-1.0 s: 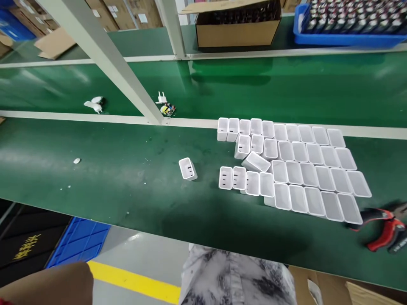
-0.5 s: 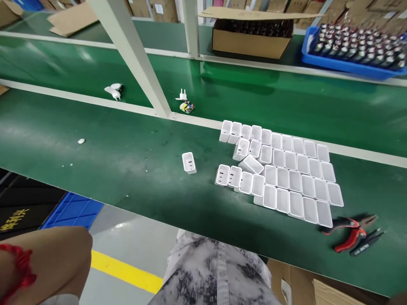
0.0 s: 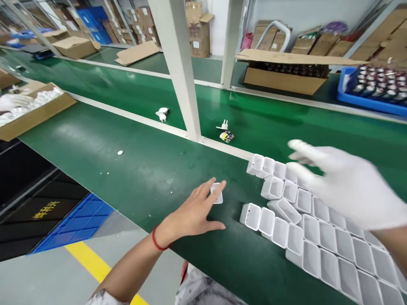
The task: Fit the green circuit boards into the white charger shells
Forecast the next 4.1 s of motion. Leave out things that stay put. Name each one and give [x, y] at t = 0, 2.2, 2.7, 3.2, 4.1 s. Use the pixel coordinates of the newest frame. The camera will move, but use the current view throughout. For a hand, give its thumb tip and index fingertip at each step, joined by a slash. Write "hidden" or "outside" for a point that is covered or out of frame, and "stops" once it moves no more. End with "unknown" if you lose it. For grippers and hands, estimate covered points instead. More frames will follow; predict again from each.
white charger shell: [217, 193] [303, 252] [302, 248] [312, 250] [288, 243]
green circuit board with white plug cap: [226, 135] [361, 285] [321, 256] [329, 272] [292, 251]
left hand: [225, 222]/[226, 182] [307, 260]/[323, 233] [304, 266]/[306, 223] [320, 261]/[327, 224] [299, 273]/[279, 241]
right hand: [283, 163]/[283, 144] [401, 237]/[319, 231] [290, 259]/[299, 216] [291, 248]/[285, 215] unknown

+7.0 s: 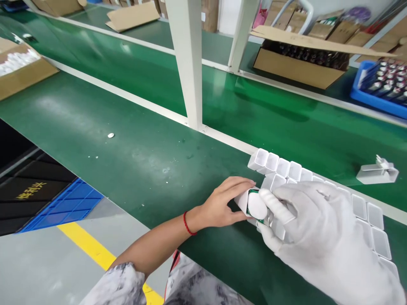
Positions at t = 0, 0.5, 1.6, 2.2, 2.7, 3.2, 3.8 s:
white charger shell: [247, 202] [245, 200] [248, 201] [250, 204] [271, 230] [294, 251] [280, 254]
green circuit board with white plug cap: [258, 206] [255, 195] [266, 200] [254, 206] [285, 241] [308, 268] [292, 268]
left hand: [259, 221]/[259, 186] [258, 219]/[257, 185] [257, 217]/[259, 188] [266, 234]/[258, 193] [306, 271]/[305, 213] [274, 251]/[297, 227] [289, 283]/[297, 236]
right hand: [278, 205]/[273, 206] [274, 198]/[269, 204] [271, 201]/[262, 208] [242, 219]/[256, 186] [258, 235]/[260, 201] [285, 257]/[270, 205] [280, 246]/[272, 210]

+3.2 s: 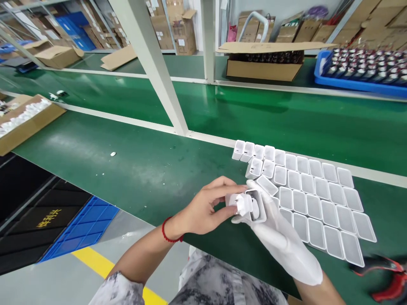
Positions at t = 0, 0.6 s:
white charger shell: [254, 206] [249, 214]
green circuit board with white plug cap: [250, 206] [244, 215]
left hand: [239, 208]/[251, 186] [260, 236]/[256, 195]

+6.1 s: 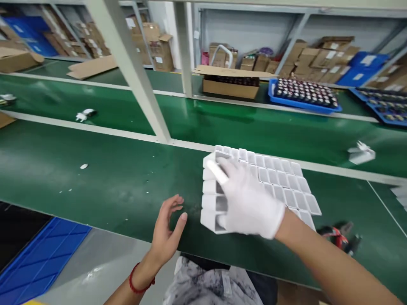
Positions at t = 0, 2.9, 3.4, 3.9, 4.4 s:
row of white charger shells: [214, 193] hidden hidden [218, 170] [218, 170]
row of white charger shells: hidden hidden [233, 215] [200, 168] [204, 163]
left hand: [183, 212]/[180, 197] [307, 288]/[342, 284] [191, 231]/[186, 213] [198, 209]/[193, 185] [199, 194]/[192, 188]

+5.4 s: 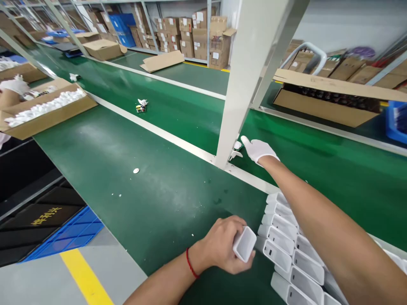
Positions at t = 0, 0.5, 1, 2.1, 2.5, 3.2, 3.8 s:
white charger shell: [245, 244] [242, 239] [279, 297] hidden outside hidden hidden
green circuit board with white plug cap: [237, 147] [256, 148] hidden hidden hidden hidden hidden
left hand: [250, 252]/[241, 232] [258, 261]/[243, 227] outside/[285, 256] unknown
right hand: [240, 141]/[246, 148] [248, 147]/[249, 145] unknown

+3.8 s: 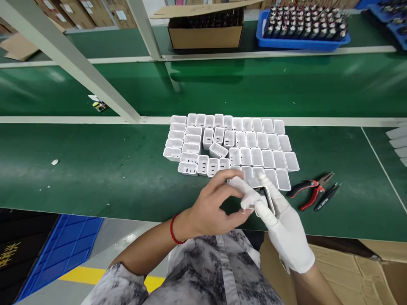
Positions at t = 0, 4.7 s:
white charger shell: [262, 201] [302, 88]
green circuit board with white plug cap: [258, 199] [302, 77]
white charger shell: [188, 169] [228, 175]
left hand: [255, 208]/[246, 200] [236, 187]/[228, 161]

